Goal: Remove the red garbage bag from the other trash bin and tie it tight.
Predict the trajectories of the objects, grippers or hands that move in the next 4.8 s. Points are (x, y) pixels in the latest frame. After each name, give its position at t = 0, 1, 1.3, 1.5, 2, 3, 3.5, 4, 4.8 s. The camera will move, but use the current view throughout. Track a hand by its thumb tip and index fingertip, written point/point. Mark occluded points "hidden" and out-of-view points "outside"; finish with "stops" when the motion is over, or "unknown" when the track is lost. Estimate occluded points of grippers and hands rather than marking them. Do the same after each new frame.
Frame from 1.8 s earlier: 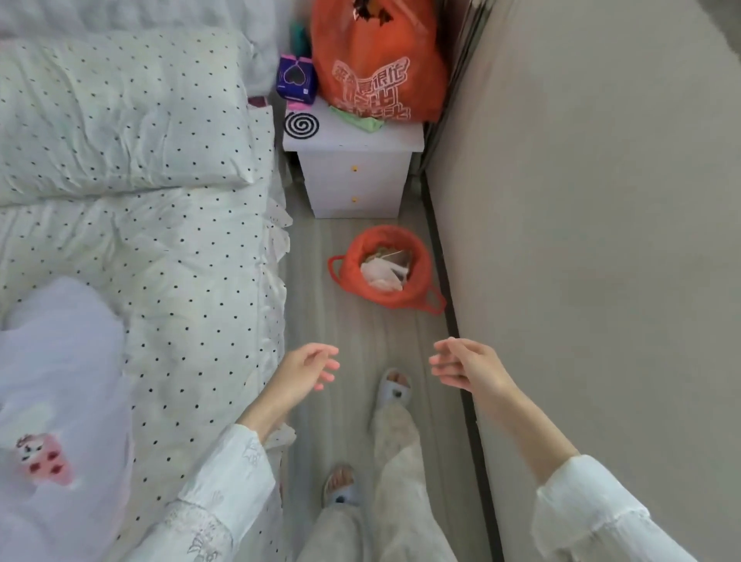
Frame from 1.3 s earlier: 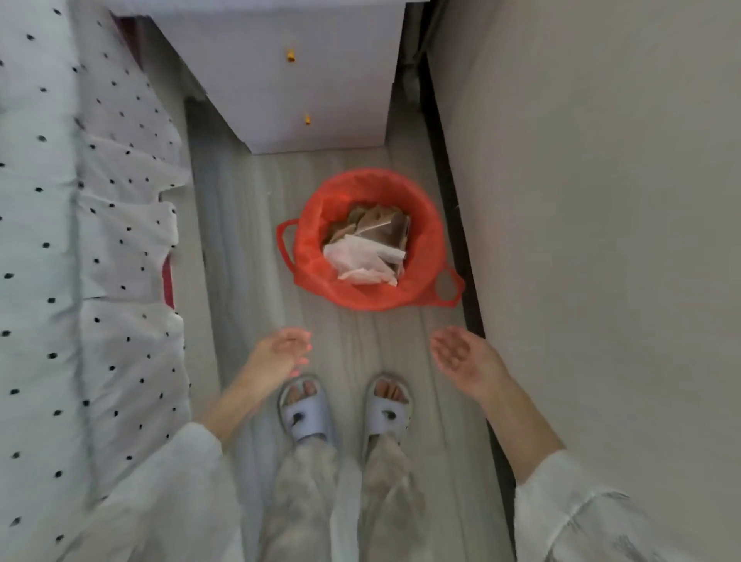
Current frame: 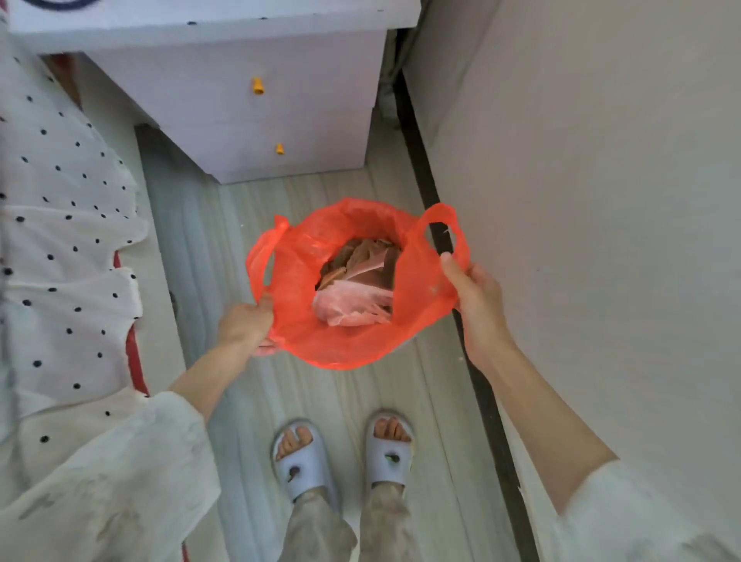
red plastic garbage bag: (357, 285) (363, 251) (366, 251) (356, 234) (294, 255) hidden outside (385, 534) (385, 544)
left hand: (269, 289)/(279, 317) (308, 195)/(311, 201) (319, 181)/(330, 197) (305, 157)/(325, 168) unknown
right hand: (440, 256)/(440, 274) (457, 211)/(435, 211) (478, 160)/(462, 176) (542, 97)/(517, 119) unknown

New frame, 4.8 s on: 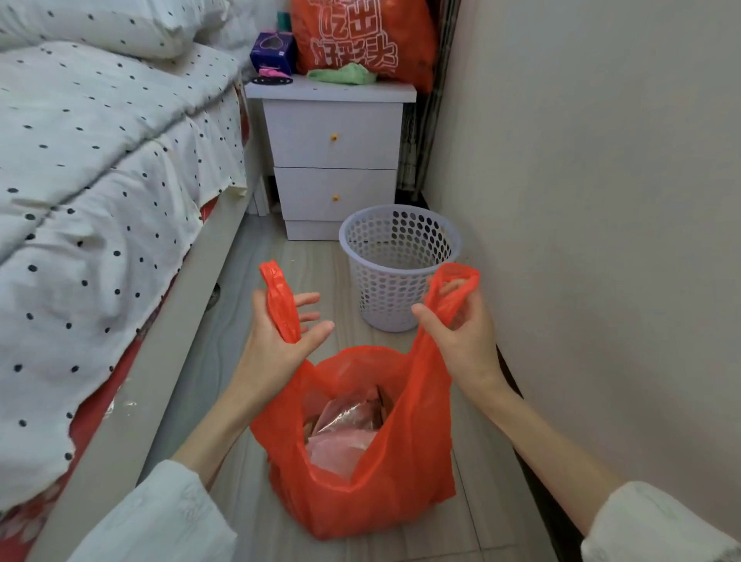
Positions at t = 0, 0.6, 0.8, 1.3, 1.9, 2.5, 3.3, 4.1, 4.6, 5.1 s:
red plastic garbage bag: (357, 440) (353, 444) (355, 442) (355, 436) (363, 448) (361, 444) (378, 467) (373, 483) (377, 492) (379, 492)
left hand: (334, 323)/(297, 287) (304, 378)/(275, 342) (324, 373)/(307, 334) (252, 313)/(285, 320) (312, 362)/(302, 340) (272, 340)/(304, 341) (305, 365)/(323, 389) (310, 387)/(320, 384) (346, 387)/(352, 408) (373, 419)/(378, 434)
right hand: (411, 307)/(429, 289) (413, 326)/(395, 334) (412, 325)/(377, 346) (421, 337)/(419, 351) (448, 315)/(420, 329) (426, 323)/(418, 358) (429, 352)/(414, 376) (397, 371)/(396, 384) (383, 402)/(385, 403) (397, 354)/(391, 387)

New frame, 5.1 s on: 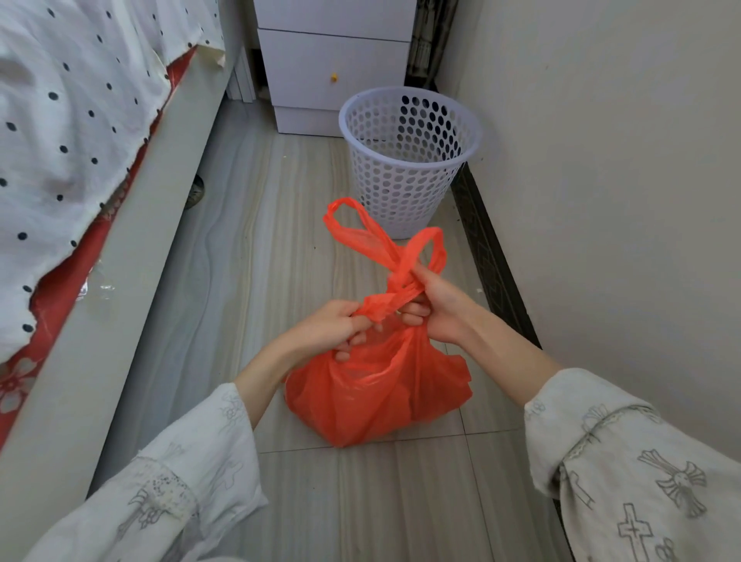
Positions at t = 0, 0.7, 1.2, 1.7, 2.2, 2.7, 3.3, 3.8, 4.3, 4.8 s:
red plastic garbage bag: (379, 382) (382, 376) (382, 366) (376, 347) (383, 357) (388, 376) (376, 373) (377, 378) (377, 375) (377, 382)
left hand: (374, 316)/(379, 329) (364, 303)/(361, 309) (352, 289)/(348, 266) (302, 252)/(248, 217) (351, 305)/(334, 287) (312, 349)/(274, 375) (292, 309)/(290, 294) (228, 304)/(205, 305) (280, 319)/(284, 324) (318, 282)/(331, 299)
right hand: (404, 251)/(397, 283) (398, 294)/(416, 295) (384, 287)/(393, 295) (426, 218)/(417, 235) (472, 230)/(465, 251) (499, 256)/(492, 299) (476, 250)/(473, 256) (507, 310)/(501, 314) (436, 304)/(426, 316) (431, 291)/(423, 311)

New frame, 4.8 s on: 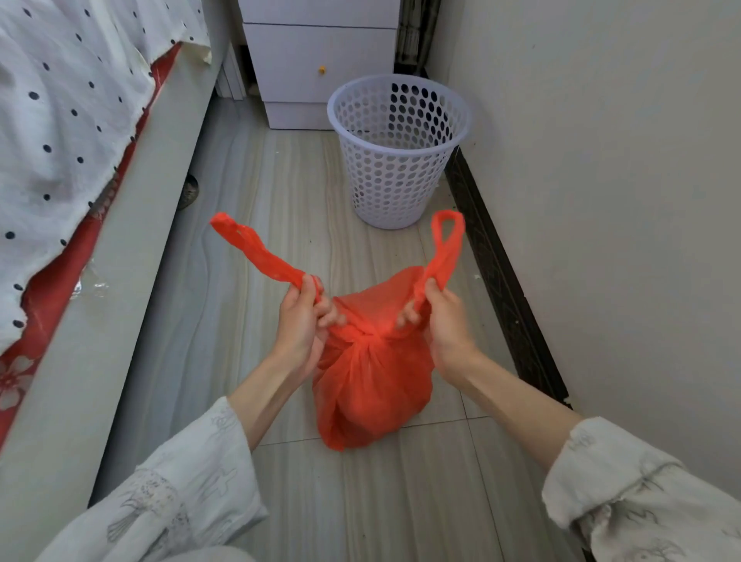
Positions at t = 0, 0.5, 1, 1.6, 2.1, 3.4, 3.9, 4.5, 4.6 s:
red plastic garbage bag: (373, 369) (365, 399) (378, 405) (378, 419) (398, 412) (360, 414) (372, 386) (404, 411) (407, 405)
left hand: (310, 272)/(323, 289) (312, 288)/(323, 306) (340, 263)/(341, 285) (363, 376)/(355, 338) (395, 364)/(382, 392) (384, 343)/(393, 347) (385, 343)/(387, 348) (386, 348)/(378, 346) (390, 350)/(386, 337)
right hand: (424, 277)/(415, 296) (419, 307)/(412, 325) (376, 344)/(379, 360) (367, 332)/(377, 367) (406, 320)/(406, 341) (399, 339)/(406, 348) (395, 334)/(393, 329) (395, 347)/(384, 334) (395, 348)/(386, 333)

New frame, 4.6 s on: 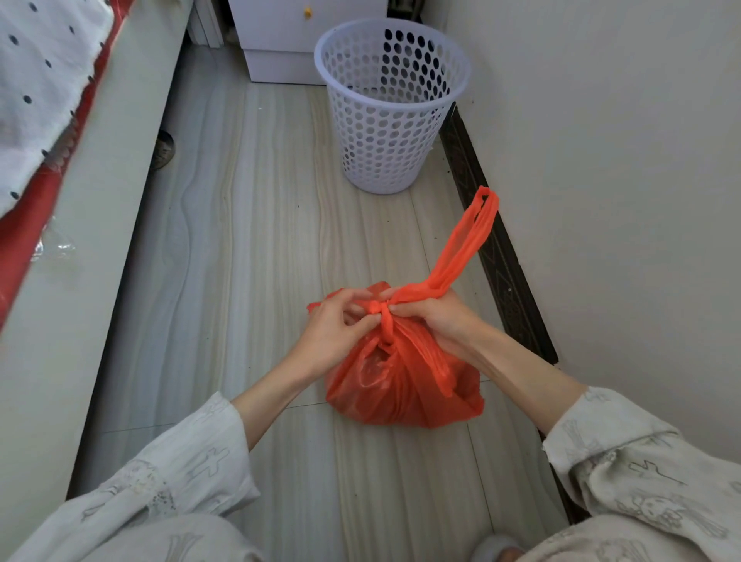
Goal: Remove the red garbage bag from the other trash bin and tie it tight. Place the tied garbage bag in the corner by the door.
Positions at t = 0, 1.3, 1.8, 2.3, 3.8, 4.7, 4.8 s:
red plastic garbage bag: (399, 371) (377, 331) hidden hidden hidden hidden hidden
left hand: (383, 316)/(378, 303) (354, 302)/(331, 312) unknown
right hand: (389, 314)/(379, 299) (426, 266)/(426, 265) unknown

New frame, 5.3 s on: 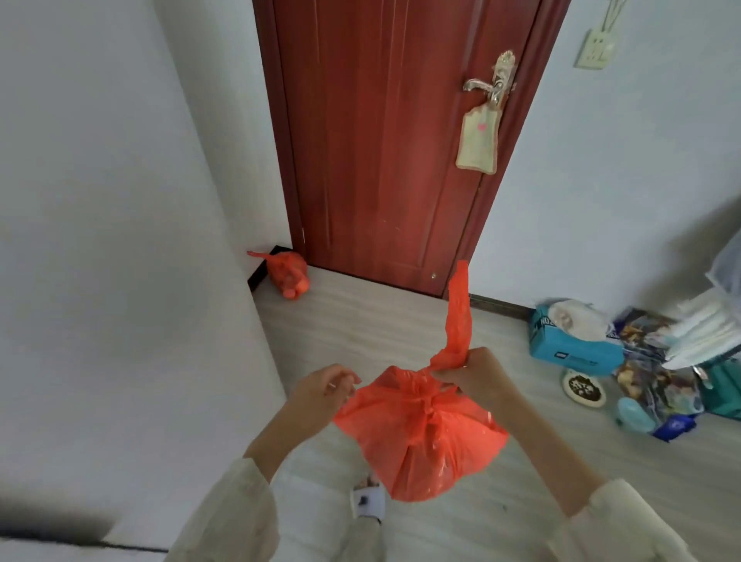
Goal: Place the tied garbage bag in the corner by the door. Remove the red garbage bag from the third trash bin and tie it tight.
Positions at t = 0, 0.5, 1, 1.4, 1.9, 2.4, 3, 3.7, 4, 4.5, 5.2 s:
red plastic garbage bag: (421, 431) (386, 286) (333, 246) (285, 263) (263, 290) (263, 290) (263, 290) hidden hidden hidden hidden
left hand: (351, 378)/(361, 385) (344, 240)/(352, 241) (299, 214)/(305, 211) (259, 239)/(263, 234) (250, 282)/(251, 281) (248, 264)/(250, 266) (290, 237)/(283, 241) (438, 385)/(425, 390) outside unknown
right hand: (429, 374)/(431, 371) (385, 228)/(386, 233) (325, 195)/(323, 197) (282, 223)/(279, 228) (261, 264)/(258, 265) (254, 248)/(256, 255) (278, 220)/(283, 229) (365, 355)/(379, 360) outside unknown

